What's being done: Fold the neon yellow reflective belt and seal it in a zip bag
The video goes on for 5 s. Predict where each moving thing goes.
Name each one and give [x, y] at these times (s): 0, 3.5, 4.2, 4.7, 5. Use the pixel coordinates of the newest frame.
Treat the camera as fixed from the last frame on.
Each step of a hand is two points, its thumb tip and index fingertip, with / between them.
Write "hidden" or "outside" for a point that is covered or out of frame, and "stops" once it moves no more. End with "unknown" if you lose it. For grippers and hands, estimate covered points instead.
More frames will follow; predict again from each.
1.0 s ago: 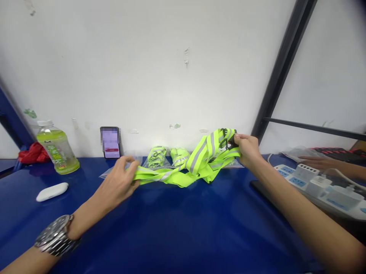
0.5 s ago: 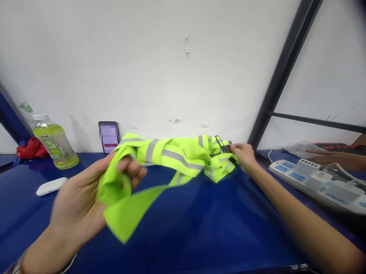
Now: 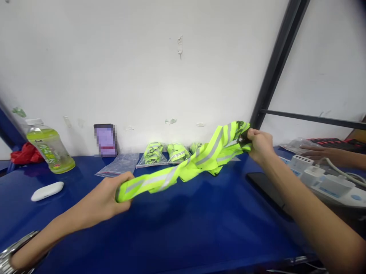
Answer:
neon yellow reflective belt: [197, 161] [181, 173] [184, 167] stops
left hand: [132, 198]/[135, 189] [156, 253]/[165, 227] [179, 207]/[181, 187] [174, 207]/[177, 186] [171, 206]/[174, 184]
right hand: [243, 131]/[246, 134] [188, 212]/[185, 200] [187, 204]/[184, 194] [189, 203]/[183, 194] [192, 200]/[186, 190]

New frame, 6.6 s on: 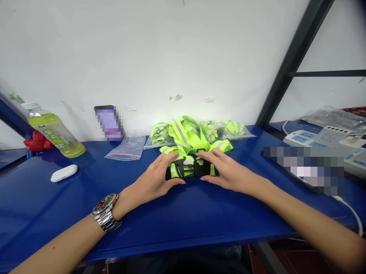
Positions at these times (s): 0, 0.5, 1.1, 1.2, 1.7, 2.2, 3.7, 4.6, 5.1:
neon yellow reflective belt: [189, 147] [189, 148] [190, 144] [190, 144] [190, 142] [188, 144] [184, 140] [191, 147] [187, 144]
left hand: [183, 181]/[180, 153] [189, 190]/[187, 157] [191, 187]/[197, 172] [200, 194]/[206, 178] [198, 148]/[202, 147] [191, 146]/[185, 152] [182, 161]/[192, 154] [182, 177]/[191, 177] [174, 174]/[181, 174]
right hand: [204, 177]/[196, 155] [200, 184]/[195, 150] [200, 168]/[196, 147] [201, 163]/[199, 145] [197, 170]/[192, 157] [193, 177]/[185, 166] [203, 139]/[189, 135] [210, 173]/[202, 178] [192, 175]/[193, 174]

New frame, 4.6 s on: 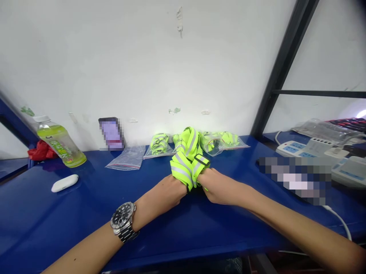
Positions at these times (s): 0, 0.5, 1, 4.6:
left hand: [180, 187]/[188, 187] [173, 184]/[179, 184] [188, 187]/[189, 175] [181, 181]/[175, 182]
right hand: [206, 183]/[199, 188] [189, 185]/[191, 184] [202, 184]/[192, 186] unknown

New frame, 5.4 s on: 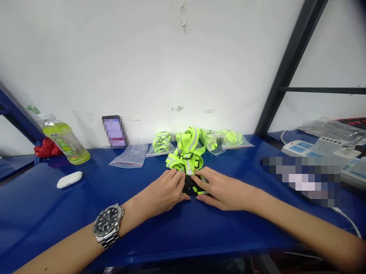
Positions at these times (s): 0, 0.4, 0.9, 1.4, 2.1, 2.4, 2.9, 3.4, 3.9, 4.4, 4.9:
neon yellow reflective belt: [189, 158] [187, 155] [189, 157] [187, 157] [182, 157] [178, 158] [171, 166] [181, 165] [188, 166] stops
left hand: [190, 199]/[185, 181] [184, 178]/[180, 183] [185, 165]/[183, 171] [178, 170]/[179, 168] [184, 184]/[178, 183] [175, 174]/[171, 181] [167, 172]/[167, 175] [176, 170]/[176, 170] [186, 170]/[184, 176] [180, 190]/[184, 173] [177, 173]/[172, 181]
right hand: [198, 197]/[191, 180] [196, 174]/[199, 182] [197, 169]/[197, 170] [195, 186]/[194, 176] [194, 181]/[195, 178] [185, 171]/[197, 178] [174, 174]/[191, 174] [184, 171]/[197, 170] [200, 196]/[192, 175] [205, 179]/[197, 177] [191, 169]/[206, 169]

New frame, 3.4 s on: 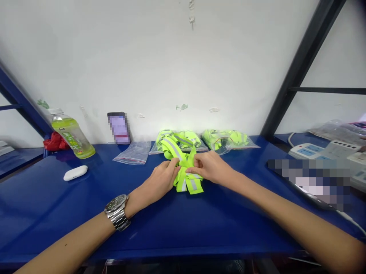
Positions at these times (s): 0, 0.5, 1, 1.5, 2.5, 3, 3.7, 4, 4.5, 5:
neon yellow reflective belt: [184, 164] [191, 165] [189, 165] [189, 165] [192, 163] [198, 170] [188, 170] [189, 168] [190, 169] [188, 166]
left hand: [179, 169]/[179, 168] [188, 169]/[187, 174] [182, 188]/[187, 171] [180, 171]/[174, 179] [182, 168]/[182, 166] [185, 182]/[191, 165] [185, 163]/[180, 164] [189, 177]/[186, 163] [189, 164]/[179, 171] [186, 156]/[185, 160]
right hand: [187, 169]/[200, 169] [202, 195]/[195, 174] [207, 178]/[200, 176] [193, 167]/[209, 168] [200, 178]/[199, 172] [203, 174]/[209, 179] [191, 182]/[196, 167] [192, 177]/[198, 169] [193, 151]/[202, 165] [185, 174]/[189, 155]

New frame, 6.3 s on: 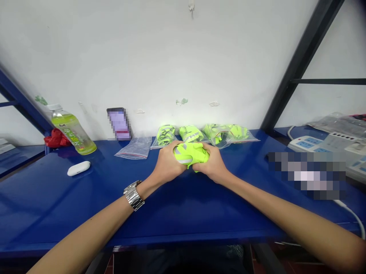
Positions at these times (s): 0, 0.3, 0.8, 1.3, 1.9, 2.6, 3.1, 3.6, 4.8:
neon yellow reflective belt: [191, 155] [190, 151] [192, 150] [190, 151] [189, 157] [190, 156] [190, 158] [187, 170] [190, 173]
clear zip bag: [134, 148] [134, 148] [134, 148] [134, 148] [134, 148] [134, 148] [134, 148] [138, 148] [155, 175]
left hand: [186, 163]/[186, 147] [182, 159]/[188, 140] [196, 141]/[190, 135] [191, 143]/[186, 134] [169, 135]/[184, 131] [174, 135]/[181, 129] [130, 157]/[133, 145] [136, 155]/[135, 159] [170, 200]/[172, 163]
right hand: [192, 166]/[192, 150] [188, 160]/[192, 149] [186, 159]/[197, 145] [191, 152]/[194, 136] [184, 162]/[185, 149] [186, 162]/[195, 148] [190, 162]/[198, 149] [191, 178]/[194, 159] [191, 177]/[192, 161]

